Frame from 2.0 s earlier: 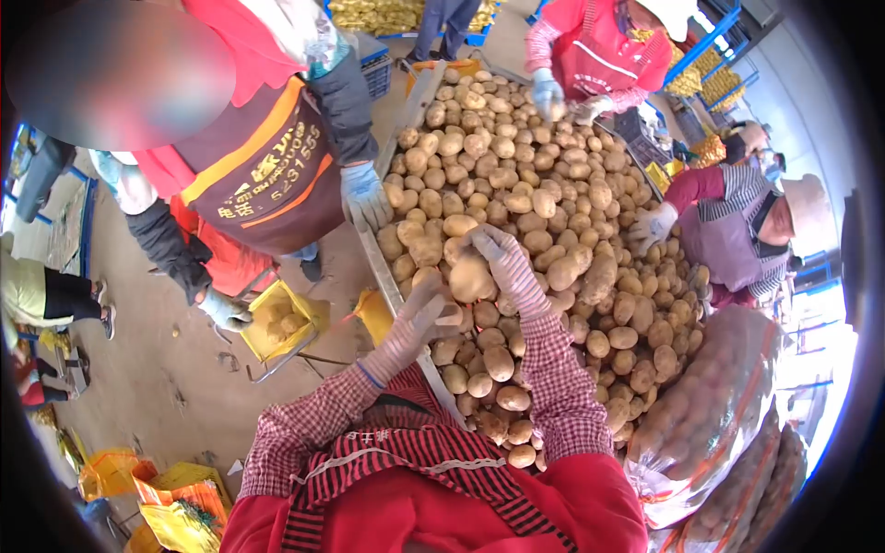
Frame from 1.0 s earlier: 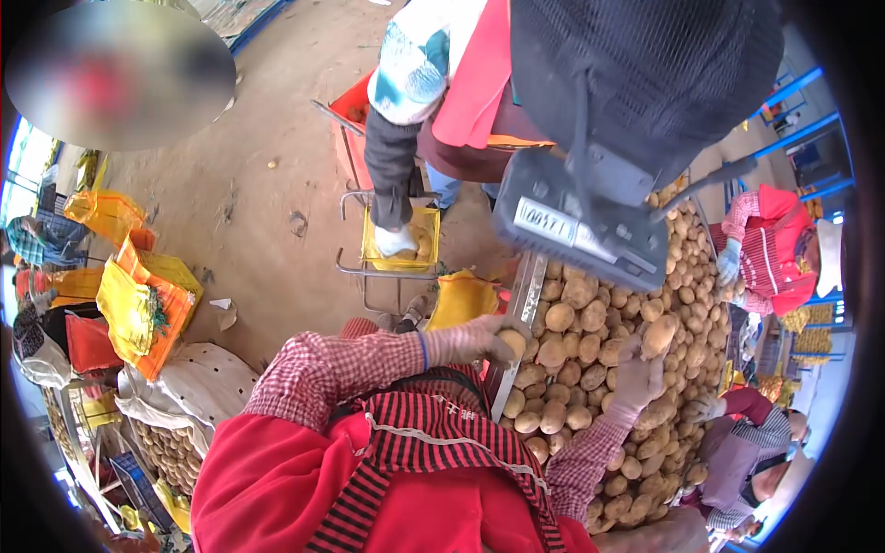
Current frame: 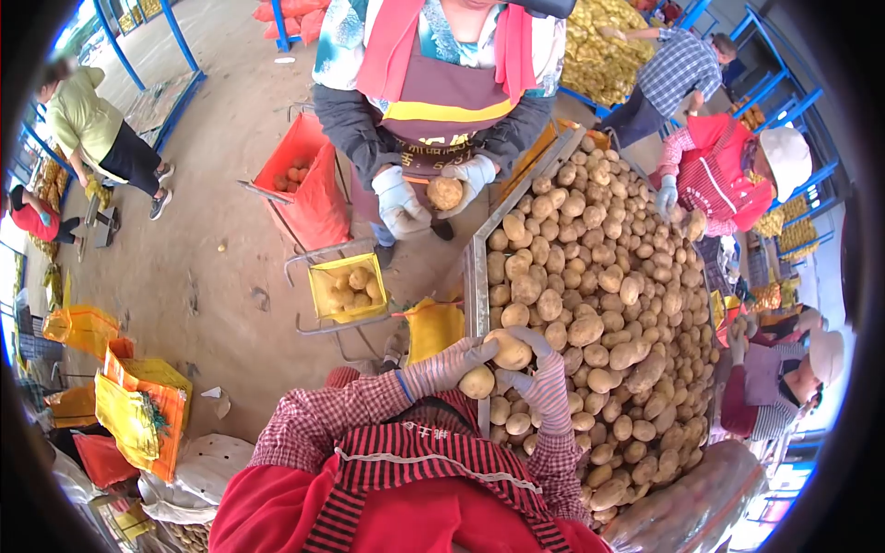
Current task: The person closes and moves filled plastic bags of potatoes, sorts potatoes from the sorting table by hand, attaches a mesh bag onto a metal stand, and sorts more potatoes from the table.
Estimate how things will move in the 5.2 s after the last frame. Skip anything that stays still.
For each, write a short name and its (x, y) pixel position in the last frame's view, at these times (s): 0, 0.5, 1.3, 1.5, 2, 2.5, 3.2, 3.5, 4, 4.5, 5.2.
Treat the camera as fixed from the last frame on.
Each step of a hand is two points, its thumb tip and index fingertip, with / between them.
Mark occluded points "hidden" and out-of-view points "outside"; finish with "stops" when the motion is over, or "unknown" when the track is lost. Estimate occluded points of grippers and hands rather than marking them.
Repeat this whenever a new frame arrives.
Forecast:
large pale potato: (509, 350) (547, 345) (517, 382) (541, 392) (452, 408) (352, 405) hidden hidden hidden hidden hidden
small round potato: (477, 382) (465, 336) (535, 334) (544, 342) hidden hidden hidden hidden hidden hidden hidden
smooth oval potato: hidden hidden hidden hidden hidden hidden hidden (620, 432) (620, 432) (626, 420) (561, 445)
left hand: (497, 351)/(510, 349) (472, 336)/(478, 314) (517, 347)/(518, 318) (526, 372)/(536, 343) (454, 427)/(454, 389) (329, 396)/(346, 392) (257, 397)/(261, 391) (493, 439)/(504, 418) (563, 456)/(588, 445) (570, 401)/(594, 385) (560, 475)/(570, 436)
right hand: (496, 374)/(514, 332) (526, 371)/(554, 328) (500, 408)/(530, 362) (519, 415)/(556, 377) (445, 432)/(459, 386) (429, 418)/(422, 389) (514, 431)/(522, 416) (580, 508)/(605, 502) (596, 466)/(624, 460) (627, 439)/(652, 426) (599, 453)/(594, 439)

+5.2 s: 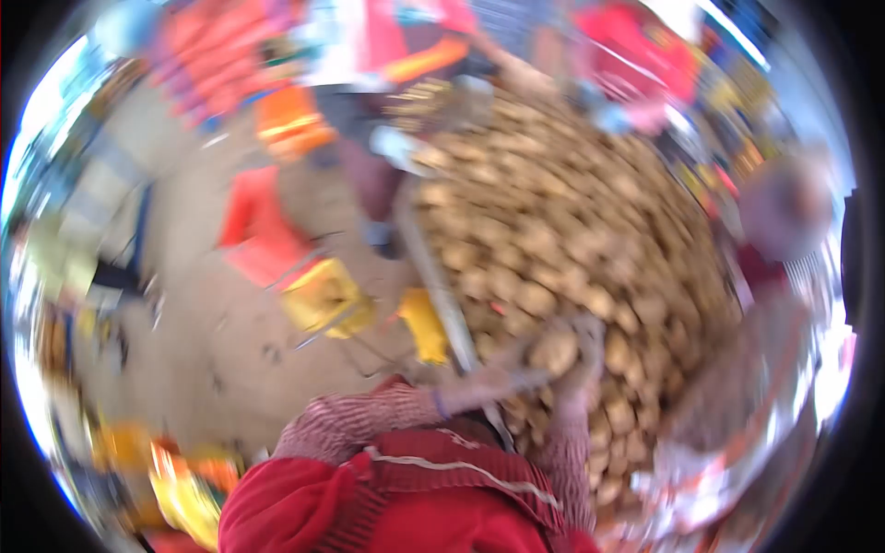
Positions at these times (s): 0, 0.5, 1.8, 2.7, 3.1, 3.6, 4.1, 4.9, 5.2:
smooth oval potato: (553, 353) hidden (356, 361) hidden hidden hidden hidden hidden hidden
round tan potato: hidden hidden hidden hidden (603, 292) (421, 331) (435, 327) (453, 368) (426, 369)
brown potato: hidden hidden hidden hidden hidden hidden hidden (516, 301) (422, 331)
left hand: (551, 376)/(549, 336) (439, 334)/(432, 321) (315, 355)/(342, 343) (312, 300)/(321, 302) (357, 309)/(369, 304) (426, 318)/(434, 314) (420, 307)/(439, 308) (449, 338)/(468, 327) (410, 330)/(438, 330)
right hand: (579, 337)/(569, 325) (440, 351)/(436, 335) (487, 315)/(479, 312) (622, 335)/(622, 327) (600, 300)/(603, 292) (556, 287)/(557, 266) (577, 248)/(579, 224) (522, 276)/(503, 268) (415, 301)/(404, 297)

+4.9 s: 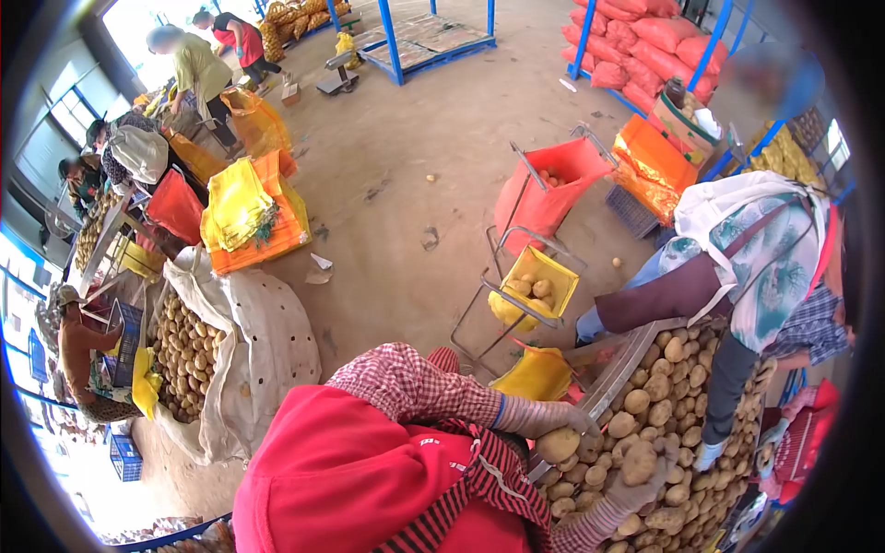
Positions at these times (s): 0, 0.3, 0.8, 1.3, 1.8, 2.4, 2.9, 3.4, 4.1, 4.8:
round tan potato: (559, 444) (557, 426) (521, 374) hidden hidden hidden hidden hidden hidden hidden
brown potato: (637, 463) (595, 408) (564, 371) (538, 344) (533, 292) hidden hidden hidden hidden hidden
oblong yellowish potato: hidden hidden hidden hidden outside outside (657, 545) (585, 471) (552, 303) hidden
left hand: (590, 430)/(598, 437) (591, 397)/(593, 416) (539, 353)/(543, 362) (533, 333)/(549, 338) (539, 284)/(542, 292) (588, 359)/(588, 367) (615, 443)/(613, 453) (583, 479)/(591, 471) (549, 290)/(551, 298) (604, 402)/(607, 408)
right hand: (660, 456)/(660, 438) (620, 389)/(617, 377) (585, 362)/(574, 354) (534, 356)/(551, 329) (624, 465)/(633, 463) outside (650, 544)/(661, 543) (597, 537)/(617, 536) outside/(593, 544) outside

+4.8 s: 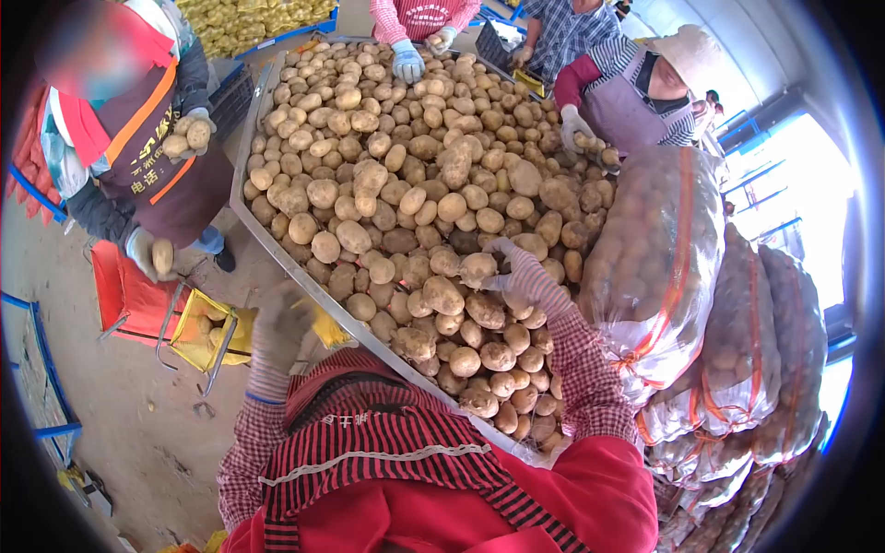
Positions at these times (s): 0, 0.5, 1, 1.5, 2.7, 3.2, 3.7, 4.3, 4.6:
rough blemished potato: (478, 268) (392, 285) (368, 333) (339, 326) hidden hidden hidden hidden hidden
smooth brown potato: hidden (462, 306) (403, 288) (323, 283) hidden hidden hidden hidden hidden
metal bag stand: (219, 346) (219, 346) (219, 346) (219, 346) (219, 346) (219, 346) (242, 362) stops
left hand: (277, 300)/(290, 287) (383, 276)/(392, 260) (348, 287)/(379, 286) (304, 295)/(327, 277) outside (258, 455)/(236, 462) (228, 390)/(236, 398) (244, 408)/(244, 420) (245, 411)/(243, 428)
right hand: (484, 286)/(487, 253) (458, 261)/(438, 255) (398, 313)/(398, 262) (339, 348)/(336, 303) (332, 235)/(326, 223) (359, 250)/(352, 242) (311, 359)/(304, 353) (263, 361)/(263, 358) (302, 332)/(304, 329)

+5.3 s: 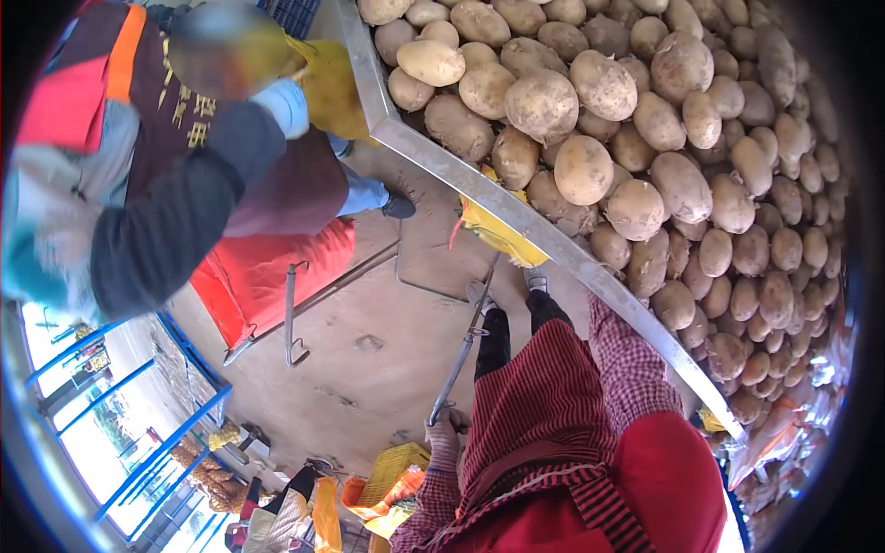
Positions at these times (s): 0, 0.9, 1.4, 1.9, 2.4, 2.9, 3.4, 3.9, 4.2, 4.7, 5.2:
yellow mesh bag: hidden (569, 373) (417, 539) outside outside (425, 528) (324, 513) (294, 456) (348, 474) (366, 435) (366, 443)
folded yellow mesh bag: hidden hidden hidden (492, 248) (488, 247) (525, 260) (503, 236) (529, 231) (506, 241) (483, 199) (546, 204)
metal bag stand: (415, 318) (439, 318) stops
left hand: (444, 403)/(450, 408) (439, 417)/(412, 374) (476, 428)/(447, 397) outside/(396, 551) outside (462, 548)/(489, 484) outside (293, 522)/(286, 498) (328, 511)/(325, 485) (337, 478)/(336, 459) (353, 474)/(367, 461)
right hand: (556, 264)/(561, 255) (587, 434)/(592, 416) outside outside (604, 541)/(604, 526) (499, 551)/(518, 540) (476, 504)/(483, 435) (565, 290)/(563, 296) (532, 242)/(528, 245) (545, 263)/(543, 255) (440, 455)/(425, 447)

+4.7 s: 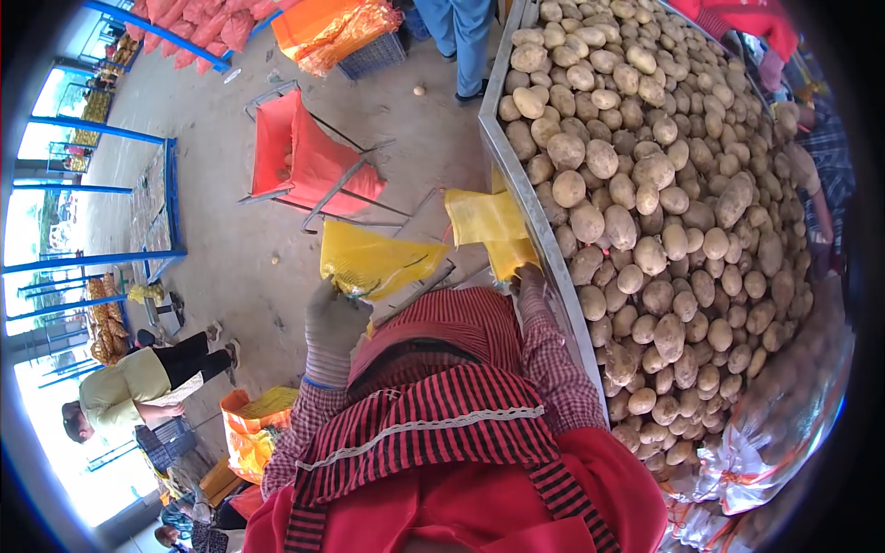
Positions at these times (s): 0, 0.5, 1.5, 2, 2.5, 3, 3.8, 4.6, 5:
yellow mesh bag: (373, 260) (378, 254) (368, 302) (389, 240) (361, 243) (360, 198) (377, 228) (382, 235) (382, 235)
folded yellow mesh bag: (491, 224) (535, 255) stops
metal bag stand: (419, 263) (419, 263) (419, 263) (419, 263) (419, 263) (419, 263) (419, 263) (402, 262) (398, 248)
left hand: (325, 284)/(339, 267) (351, 276)/(367, 271) (360, 279)/(317, 238) (358, 288)/(348, 263) (333, 258)/(312, 249) (333, 231)/(327, 226) (360, 273)/(352, 269) (355, 286)/(366, 290) (363, 283)/(368, 290)
right hand: (519, 262)/(519, 260) (421, 286)/(420, 268) (374, 273)/(382, 260) (483, 242)/(473, 219) (410, 227)/(409, 224) (385, 161)/(389, 164) (423, 209)/(427, 200) (451, 234)/(452, 238) (487, 353)/(484, 351)

